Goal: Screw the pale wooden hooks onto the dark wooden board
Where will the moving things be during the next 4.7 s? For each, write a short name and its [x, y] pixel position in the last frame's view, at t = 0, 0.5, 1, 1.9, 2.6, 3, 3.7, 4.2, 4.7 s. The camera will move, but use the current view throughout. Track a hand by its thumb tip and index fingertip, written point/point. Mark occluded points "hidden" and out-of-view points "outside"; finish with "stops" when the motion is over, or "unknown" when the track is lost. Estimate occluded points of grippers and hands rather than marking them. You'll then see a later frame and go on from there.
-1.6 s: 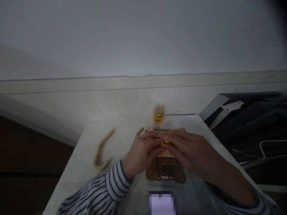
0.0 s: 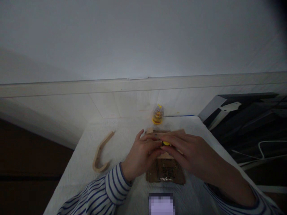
right hand: [166, 147]/[158, 142] [166, 147]/[158, 140] [165, 148]/[155, 137] [165, 147]/[158, 140] [165, 148]/[154, 137] [167, 147]/[157, 139] [165, 147]/[159, 141] [166, 147]/[154, 139] [165, 147]/[158, 140]

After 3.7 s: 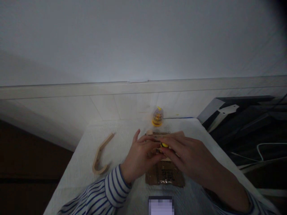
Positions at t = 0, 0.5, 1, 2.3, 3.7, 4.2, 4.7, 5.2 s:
right hand: [164, 149]/[158, 144] [165, 150]/[153, 141] [165, 149]/[157, 143] [164, 148]/[155, 142] [163, 148]/[154, 141] [163, 149]/[157, 142] [162, 150]/[153, 140] [165, 149]/[152, 141]

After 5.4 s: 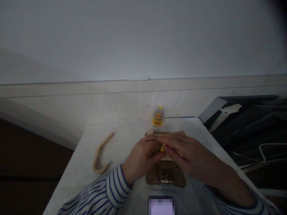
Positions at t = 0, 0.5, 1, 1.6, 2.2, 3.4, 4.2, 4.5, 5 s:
left hand: [165, 153]/[166, 147] [165, 152]/[168, 150] [165, 152]/[170, 150] [168, 152]/[168, 148] [166, 153]/[169, 151] [163, 152]/[164, 148] [163, 152]/[164, 149] [161, 154]/[162, 148] [152, 157]/[154, 154]
right hand: [166, 150]/[154, 141] [166, 149]/[156, 141] [164, 148]/[160, 145] [165, 149]/[155, 138] [166, 149]/[156, 143] [164, 148]/[156, 141] [167, 149]/[157, 141] [167, 149]/[156, 140] [166, 148]/[155, 138]

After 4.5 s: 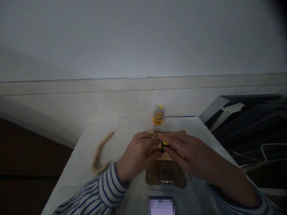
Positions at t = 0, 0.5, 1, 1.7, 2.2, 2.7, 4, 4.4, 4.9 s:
left hand: [161, 154]/[162, 148] [153, 157]/[154, 154] [152, 157]/[154, 154] [152, 157]/[156, 152] [157, 158]/[158, 151] [165, 153]/[167, 149] [165, 154]/[167, 149] [167, 153]/[167, 149] [168, 153]/[165, 151]
right hand: [168, 149]/[156, 139] [166, 148]/[155, 138] [166, 148]/[157, 140] [168, 146]/[162, 144] [165, 149]/[161, 146] [161, 152]/[161, 144] [168, 149]/[157, 139] [168, 150]/[156, 143] [168, 151]/[154, 142]

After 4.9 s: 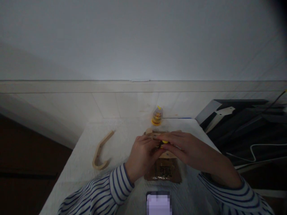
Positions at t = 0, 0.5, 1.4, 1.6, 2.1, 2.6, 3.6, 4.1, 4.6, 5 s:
right hand: [165, 147]/[153, 139] [166, 146]/[154, 139] [165, 148]/[155, 141] [164, 148]/[156, 142] [163, 148]/[155, 142] [167, 147]/[156, 138] [167, 146]/[157, 141] [165, 147]/[159, 144] [166, 146]/[156, 139] [166, 146]/[156, 139]

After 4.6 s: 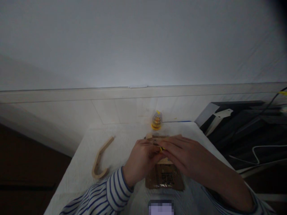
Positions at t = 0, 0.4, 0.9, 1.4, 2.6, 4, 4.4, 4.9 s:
right hand: [166, 152]/[156, 145] [167, 152]/[157, 145] [166, 150]/[157, 147] [166, 150]/[162, 151] [165, 152]/[156, 146] [163, 149]/[160, 150] [163, 153]/[158, 149] [164, 152]/[155, 149]

